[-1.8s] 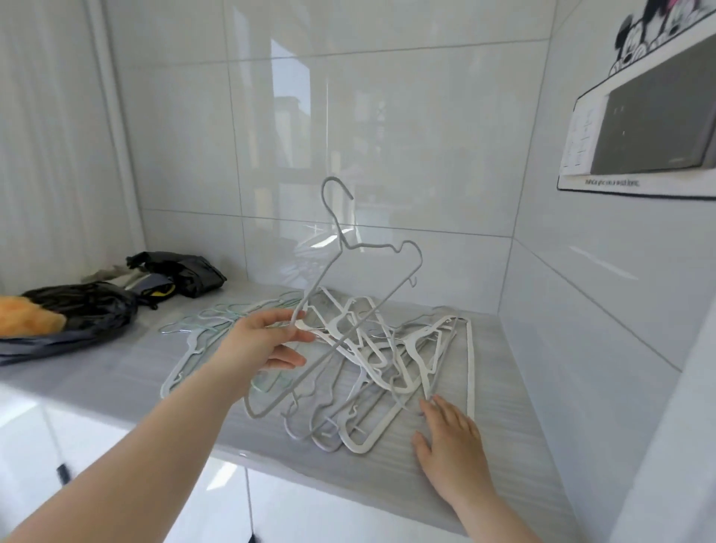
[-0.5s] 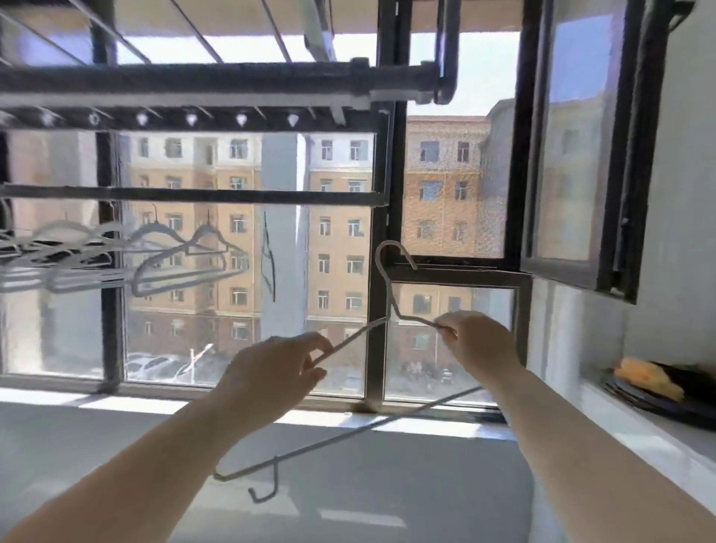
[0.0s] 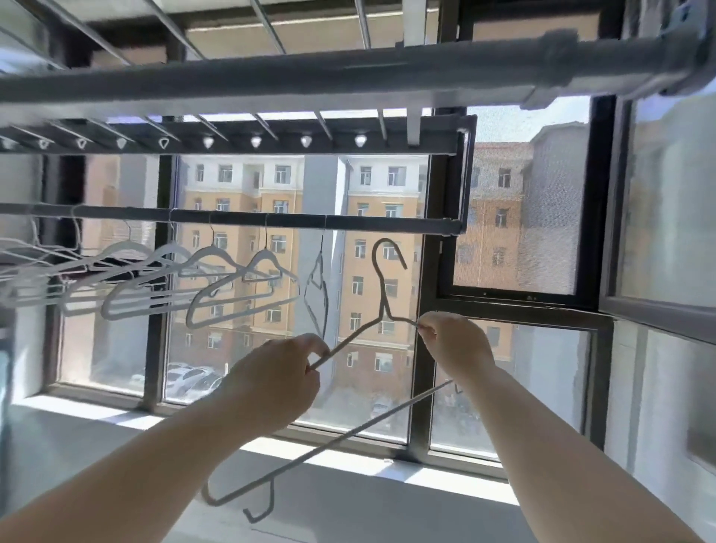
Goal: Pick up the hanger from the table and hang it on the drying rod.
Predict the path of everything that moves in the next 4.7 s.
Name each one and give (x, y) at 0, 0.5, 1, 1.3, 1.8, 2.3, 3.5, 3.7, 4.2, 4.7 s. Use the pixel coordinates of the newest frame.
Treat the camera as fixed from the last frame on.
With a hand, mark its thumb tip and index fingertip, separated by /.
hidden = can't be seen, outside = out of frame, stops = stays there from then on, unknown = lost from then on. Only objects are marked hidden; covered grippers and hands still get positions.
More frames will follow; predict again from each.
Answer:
gray wire hanger: (352, 386) (369, 319) (377, 290) (373, 289) (375, 305) (387, 309) (354, 299) (353, 301) (368, 304) (369, 307)
white plastic hanger: (318, 291) (318, 291) (318, 291) (318, 291) (318, 291) (318, 291) (318, 291) (308, 295) (303, 296) (283, 292)
left hand: (318, 355)/(333, 336) (357, 302)/(370, 293) (370, 275)/(370, 267) (365, 276)/(368, 271) (369, 287)/(369, 282) (389, 277)/(382, 287) (277, 326)/(269, 306) (273, 324)/(272, 309) (274, 321)/(277, 307) (188, 312)/(168, 287)
right hand: (421, 318)/(413, 317) (419, 269)/(413, 259) (443, 242)/(429, 210) (441, 243)/(425, 213) (445, 244)/(426, 219) (449, 248)/(433, 222) (341, 336)/(365, 302) (360, 334)/(374, 305) (366, 333)/(374, 311) (349, 324)/(366, 297)

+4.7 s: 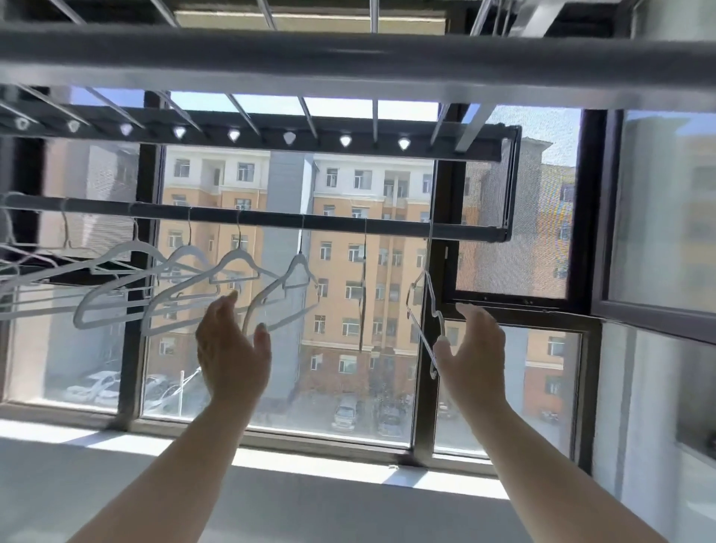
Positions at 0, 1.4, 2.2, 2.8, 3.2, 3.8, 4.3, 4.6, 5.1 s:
white plastic hanger: (213, 291) (213, 291) (213, 291) (213, 291) (213, 291) (191, 285) (198, 283) (180, 280) (171, 274)
white plastic hanger: (154, 288) (154, 288) (154, 288) (154, 288) (154, 288) (128, 282) (111, 282) (97, 279) (97, 279)
left hand: (258, 326)/(232, 297) (279, 326)/(274, 308) (264, 326)/(239, 309) (57, 326)/(39, 304) (76, 312)/(60, 284) (100, 316)/(100, 289) (103, 314)/(99, 292) (92, 310)/(94, 294) (180, 314)/(170, 280)
right hand: (444, 337)/(455, 308) (349, 331)/(355, 312) (345, 332)/(363, 303) (137, 348)/(147, 319) (115, 321)/(167, 289) (140, 311)/(172, 286) (171, 318)/(192, 298) (151, 297)/(180, 273) (235, 216)/(236, 212)

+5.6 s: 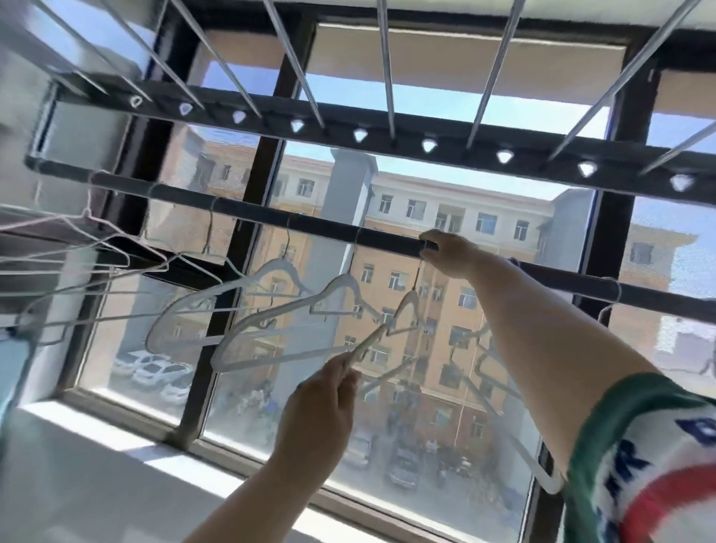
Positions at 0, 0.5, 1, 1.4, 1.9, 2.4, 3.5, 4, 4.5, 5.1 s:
white plastic hanger: (394, 341) (398, 331) (414, 351) (393, 358) stops
white plastic hanger: (308, 327) (308, 327) (308, 327) (308, 327) (293, 323) (294, 300) (317, 313) (324, 318) (299, 330) (299, 330)
left hand: (353, 362)/(352, 342) (389, 374)/(382, 340) (437, 415)/(404, 348) (282, 347)/(279, 326) (245, 355)/(247, 331) (280, 391)/(280, 362) (309, 381)/(313, 370) (300, 370)/(296, 349) (233, 337)/(242, 318) (210, 332)/(227, 322)
right hand: (422, 248)/(419, 235) (419, 250)/(419, 239) (432, 254)/(435, 240) (408, 240)/(411, 216) (355, 235)/(357, 223) (345, 233)/(349, 221) (350, 235)/(359, 226) (352, 235)/(363, 227) (353, 223)/(368, 205) (392, 273)/(401, 264)

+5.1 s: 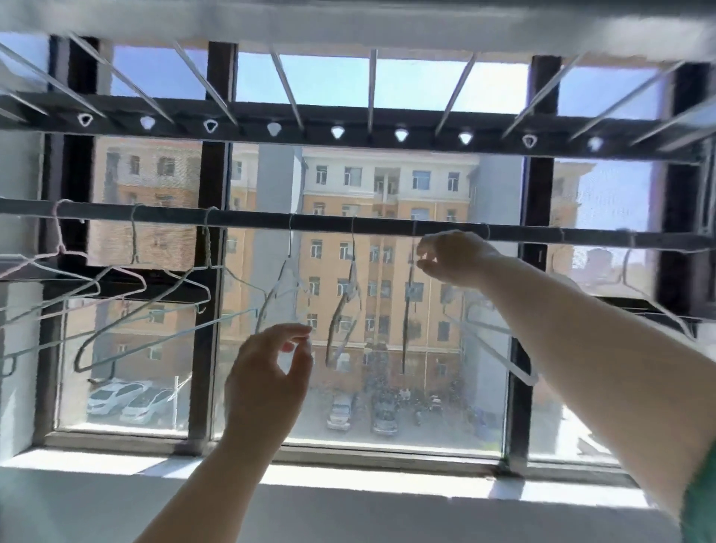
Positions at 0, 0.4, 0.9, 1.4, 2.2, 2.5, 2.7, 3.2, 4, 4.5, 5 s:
left hand: (303, 333)/(310, 323) (573, 376)/(583, 368) unknown
right hand: (415, 256)/(415, 247) (643, 309)/(617, 297) unknown

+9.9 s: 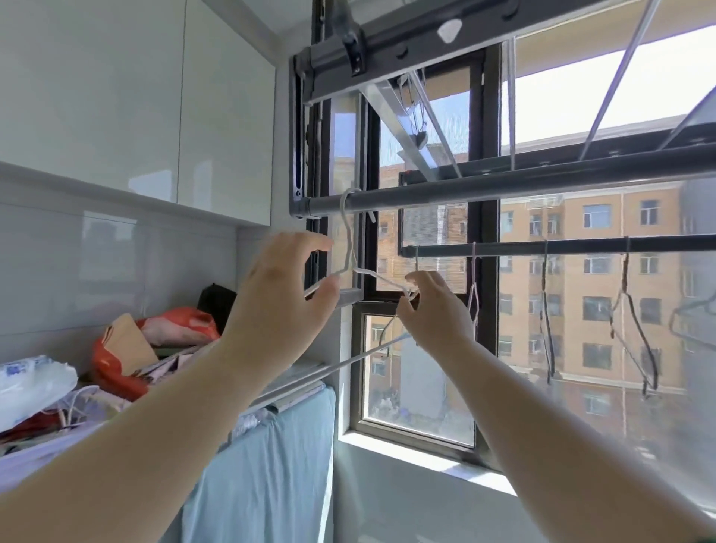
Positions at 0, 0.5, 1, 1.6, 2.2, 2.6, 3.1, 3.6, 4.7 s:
white wire hanger: (347, 319) (312, 324) hidden hidden hidden hidden hidden hidden hidden
left hand: (340, 265)/(333, 234) (473, 385)/(474, 366) unknown
right hand: (400, 288)/(405, 267) (549, 383)/(535, 375) unknown

